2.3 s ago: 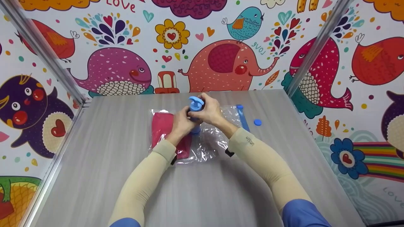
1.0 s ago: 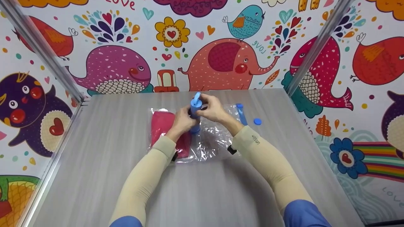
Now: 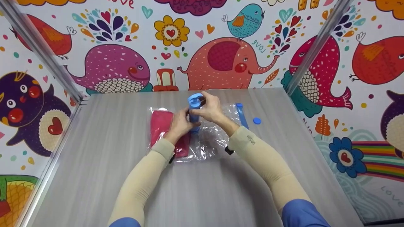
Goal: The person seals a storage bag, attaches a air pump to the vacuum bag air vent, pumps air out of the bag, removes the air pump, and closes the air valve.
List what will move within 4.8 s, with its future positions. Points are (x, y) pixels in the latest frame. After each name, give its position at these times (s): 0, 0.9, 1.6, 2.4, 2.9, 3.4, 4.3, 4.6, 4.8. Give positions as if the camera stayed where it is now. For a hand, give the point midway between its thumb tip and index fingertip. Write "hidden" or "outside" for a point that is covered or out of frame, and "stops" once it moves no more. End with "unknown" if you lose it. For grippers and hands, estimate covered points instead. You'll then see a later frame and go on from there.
left hand: (197, 120) (186, 134) (186, 134) (186, 133) (186, 133) (187, 124) (195, 113) stops
right hand: (193, 108) (193, 109) (191, 108) (190, 108) (188, 107) (189, 108) (192, 107) (193, 101) (194, 98)

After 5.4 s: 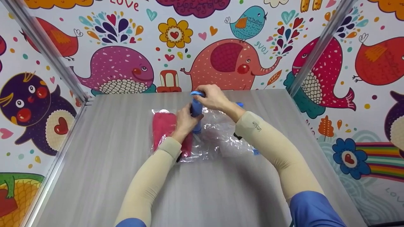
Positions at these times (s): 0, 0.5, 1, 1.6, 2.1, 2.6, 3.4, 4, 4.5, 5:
right hand: (194, 99) (195, 99) (196, 97) (194, 82) (196, 69) (198, 64) (194, 73) (195, 87) (195, 96) (195, 101)

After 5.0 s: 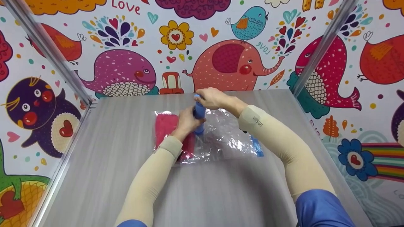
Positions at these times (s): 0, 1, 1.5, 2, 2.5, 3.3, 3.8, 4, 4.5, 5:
right hand: (197, 102) (195, 96) (194, 86) (195, 74) (198, 68) (195, 70) (194, 81) (194, 86) (194, 96) (193, 102)

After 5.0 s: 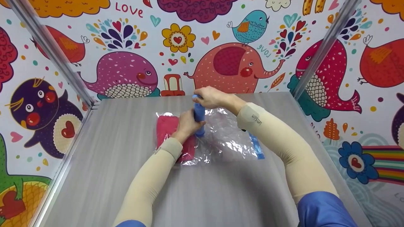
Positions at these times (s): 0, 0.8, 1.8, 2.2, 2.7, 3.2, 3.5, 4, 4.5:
right hand: (194, 104) (195, 103) (197, 71) (197, 70) (195, 73) (195, 90) (195, 99) (195, 106) (195, 105)

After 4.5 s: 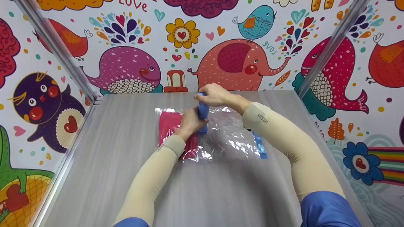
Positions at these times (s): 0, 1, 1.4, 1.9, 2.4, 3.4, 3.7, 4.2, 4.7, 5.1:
right hand: (198, 103) (204, 70) (205, 66) (204, 67) (200, 80) (198, 105) (198, 104) (200, 96) (200, 73) (200, 69)

